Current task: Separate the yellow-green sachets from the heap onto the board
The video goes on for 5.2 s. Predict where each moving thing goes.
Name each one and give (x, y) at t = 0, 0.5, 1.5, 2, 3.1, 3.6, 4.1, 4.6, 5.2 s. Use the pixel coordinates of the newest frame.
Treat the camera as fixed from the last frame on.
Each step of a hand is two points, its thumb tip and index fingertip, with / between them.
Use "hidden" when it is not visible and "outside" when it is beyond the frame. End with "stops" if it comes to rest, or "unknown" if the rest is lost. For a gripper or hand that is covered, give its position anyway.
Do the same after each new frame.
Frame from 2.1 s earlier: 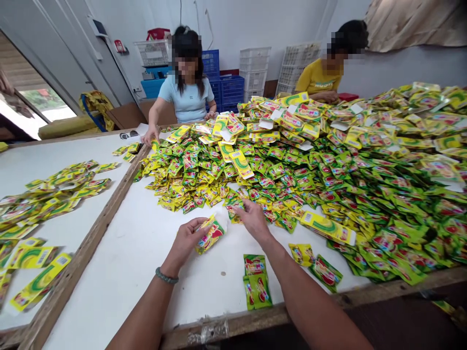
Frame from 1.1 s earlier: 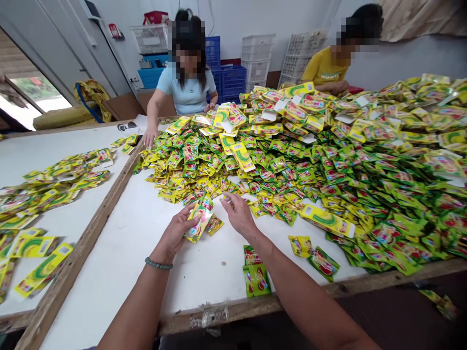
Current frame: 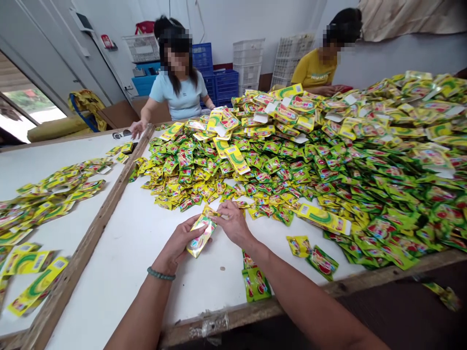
yellow sachet carton: hidden hidden hidden (200, 145) (200, 145) (200, 145) (208, 145) (212, 174) (219, 222)
yellow sachet: hidden hidden (233, 210) (230, 210) (226, 204) (228, 206) (230, 205) (223, 216) (232, 197)
right hand: (212, 214)/(215, 218) (212, 218)/(210, 217) (238, 211)/(231, 200) (228, 208)/(226, 203) (231, 200)/(229, 201) (227, 206)/(225, 202) (230, 204)/(229, 199) (223, 218)/(221, 210) (233, 198)/(233, 191)

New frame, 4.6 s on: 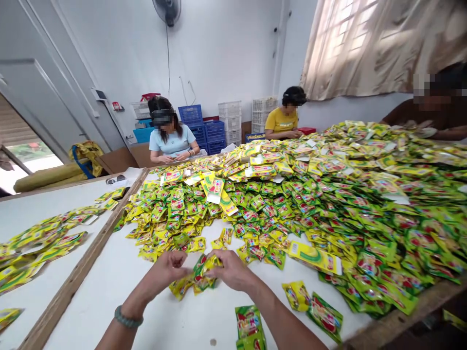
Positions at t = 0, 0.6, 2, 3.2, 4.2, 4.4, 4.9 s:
yellow sachet carton: (198, 219) (204, 275) (198, 282) hidden hidden hidden hidden
yellow sachet carton: hidden hidden hidden hidden (206, 268) (206, 268) (208, 277)
yellow sachet carton: hidden hidden hidden hidden hidden (203, 234) (216, 269)
yellow sachet: (209, 266) (218, 242) hidden hidden hidden hidden hidden
left hand: (193, 265)/(190, 269) (207, 272)/(205, 262) (206, 274)/(205, 264) unknown
right hand: (210, 268)/(207, 259) (219, 243)/(220, 235) (211, 256)/(209, 256) unknown

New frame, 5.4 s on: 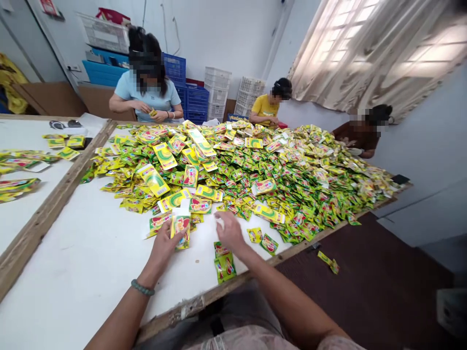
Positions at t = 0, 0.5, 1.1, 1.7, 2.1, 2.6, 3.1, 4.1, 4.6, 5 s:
yellow sachet carton: (180, 228) (192, 235) (192, 245) (192, 251) (192, 242) (192, 241) (191, 245) (188, 247) (168, 255) hidden
green sachet: hidden (221, 211) (211, 229) (209, 238) hidden hidden hidden hidden hidden hidden
left hand: (187, 227)/(181, 219) (193, 232)/(193, 222) (197, 237)/(199, 230) (199, 242)/(202, 234) (194, 233)/(195, 223) (193, 233)/(193, 222) (193, 236)/(195, 227) (196, 238)/(195, 229) (177, 239)/(174, 232) unknown
right hand: (218, 225)/(212, 216) (221, 214)/(218, 205) (215, 227)/(212, 226) (209, 236)/(210, 236) (225, 213)/(221, 211) (226, 208)/(221, 204) (210, 228)/(203, 229) (201, 230)/(200, 220) (181, 236)/(178, 219) (205, 213)/(202, 198)

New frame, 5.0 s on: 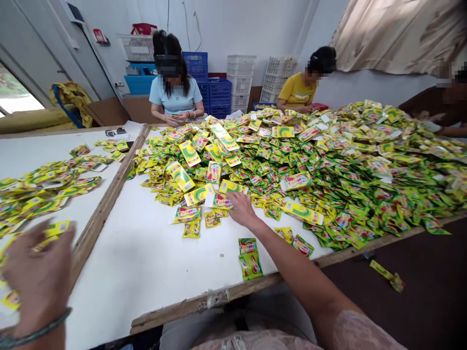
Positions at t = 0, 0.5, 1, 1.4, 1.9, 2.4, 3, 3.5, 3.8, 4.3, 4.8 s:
yellow sachet carton: (220, 200) (201, 222) (210, 240) (214, 242) (218, 245) (217, 244) (217, 249) (214, 252) (215, 249) (213, 246) (83, 224)
green sachet: (247, 246) (247, 246) (247, 246) (247, 246) (247, 246) (235, 223) (228, 228) (230, 230) (226, 229) hidden hidden
right hand: (229, 209)/(226, 193) (221, 218)/(213, 208) (229, 217)/(228, 215) (234, 220)/(231, 220) (241, 233)/(244, 228) (239, 222)/(239, 219) (227, 229)/(231, 225) (231, 234)/(235, 225) (227, 232)/(231, 227) (219, 234)/(218, 220) (215, 215)/(211, 206)

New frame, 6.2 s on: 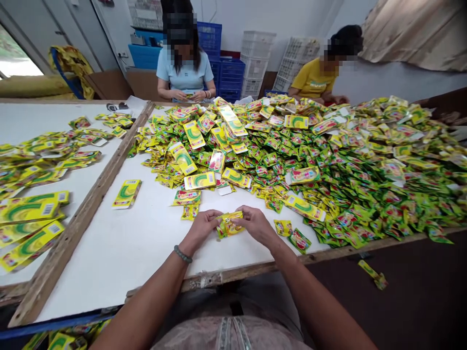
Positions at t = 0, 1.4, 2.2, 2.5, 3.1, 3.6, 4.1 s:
yellow sachet carton: (187, 197) (187, 197) (213, 235) (219, 231) (218, 228) (210, 230) (211, 230)
yellow sachet: (231, 224) (222, 221) (229, 217) (234, 211) (232, 210) hidden hidden
left hand: (225, 220)/(226, 218) (154, 200)/(157, 179) (216, 222)/(207, 222) (224, 235)/(212, 226) (219, 227)/(222, 218) (219, 227)/(219, 218) (216, 225)/(218, 216)
right hand: (232, 220)/(233, 218) (219, 217)/(222, 216) (228, 214)/(229, 212) (235, 209)/(236, 208) (232, 210)/(231, 208) (226, 212)/(226, 212) (225, 213)/(223, 213)

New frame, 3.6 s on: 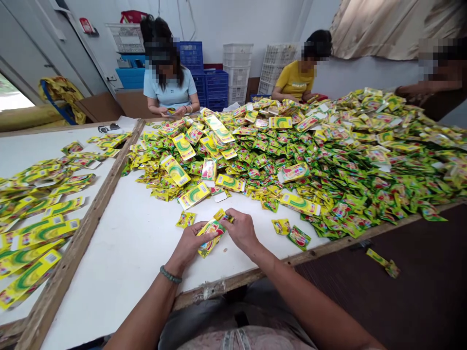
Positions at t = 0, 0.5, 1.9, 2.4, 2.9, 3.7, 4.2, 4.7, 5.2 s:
yellow sachet carton: (195, 195) (195, 195) (195, 195) (195, 195) (195, 195) (195, 195) (195, 195) (201, 190) (205, 187)
green sachet: (298, 237) (298, 237) (298, 237) (298, 237) (246, 223) (246, 232) (217, 210) (224, 199) (230, 194)
yellow sachet: (281, 227) (281, 227) (281, 227) (281, 227) (225, 222) (215, 215) (210, 214) hidden hidden
right hand: (223, 217)/(224, 218) (222, 219)/(221, 219) (213, 257)/(217, 220) (240, 246)/(243, 218) (225, 228)/(217, 218) (239, 234)/(246, 229) (213, 206)/(216, 206) (223, 200)/(224, 199) (228, 193)/(228, 194)

